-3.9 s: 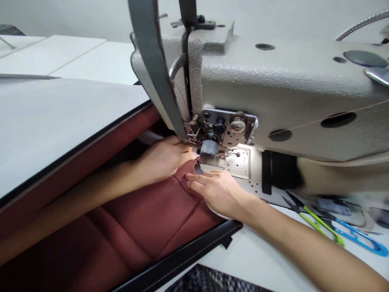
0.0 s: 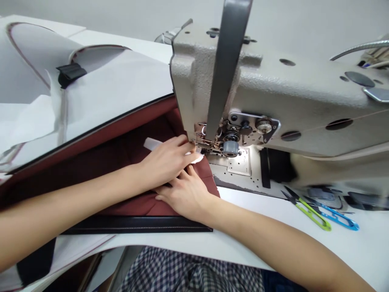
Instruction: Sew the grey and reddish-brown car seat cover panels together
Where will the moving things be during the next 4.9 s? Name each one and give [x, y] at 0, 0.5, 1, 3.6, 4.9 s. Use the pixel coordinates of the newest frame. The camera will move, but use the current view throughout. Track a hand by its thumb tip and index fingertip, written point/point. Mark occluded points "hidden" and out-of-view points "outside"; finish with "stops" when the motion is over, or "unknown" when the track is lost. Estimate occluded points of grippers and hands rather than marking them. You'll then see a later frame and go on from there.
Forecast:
grey and reddish-brown car seat cover: [103, 134] [104, 113] [119, 106] [130, 95] [129, 86]
left hand: [190, 161]/[195, 162] [172, 164]/[174, 151] unknown
right hand: [156, 195]/[151, 185] [158, 179]/[153, 165] [159, 160]/[159, 146] [140, 220]/[129, 209] [213, 172]/[201, 165]

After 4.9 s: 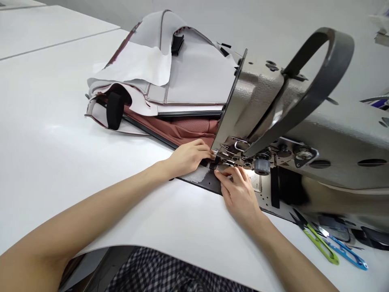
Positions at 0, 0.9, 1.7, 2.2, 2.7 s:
grey and reddish-brown car seat cover: [164, 89] hidden [23, 164] outside hidden
right hand: [226, 181]/[214, 172] [226, 183]/[215, 176] [86, 176]/[82, 174] [92, 205]/[53, 186] unknown

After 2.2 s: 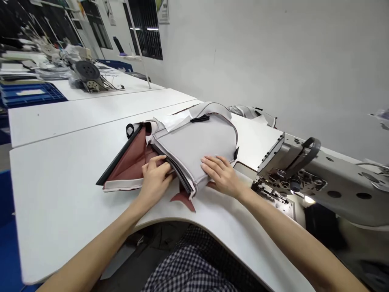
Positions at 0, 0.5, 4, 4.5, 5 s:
grey and reddish-brown car seat cover: [179, 150] [170, 138] [155, 138] [262, 83] [244, 119]
left hand: [170, 172]/[171, 175] [148, 163]/[167, 160] unknown
right hand: [204, 182]/[201, 167] [166, 92]/[172, 72] [203, 95]/[196, 85] [295, 89]/[293, 85] [231, 238]/[221, 241]

